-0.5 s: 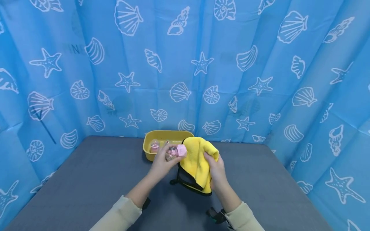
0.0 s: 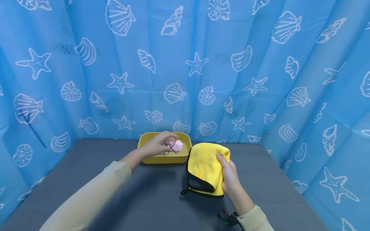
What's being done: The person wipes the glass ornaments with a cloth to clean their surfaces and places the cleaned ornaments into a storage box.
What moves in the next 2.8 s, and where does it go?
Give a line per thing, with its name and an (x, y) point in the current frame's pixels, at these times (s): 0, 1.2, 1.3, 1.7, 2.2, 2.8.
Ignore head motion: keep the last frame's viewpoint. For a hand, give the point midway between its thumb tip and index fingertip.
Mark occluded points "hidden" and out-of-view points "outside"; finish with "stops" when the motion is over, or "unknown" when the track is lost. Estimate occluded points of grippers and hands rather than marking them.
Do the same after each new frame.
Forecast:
yellow cloth with black trim: (206, 169) (216, 180) (216, 180) (214, 180) (213, 180) (211, 179)
right hand: (219, 154) (226, 164) (226, 164) (224, 165) (222, 165) (221, 164)

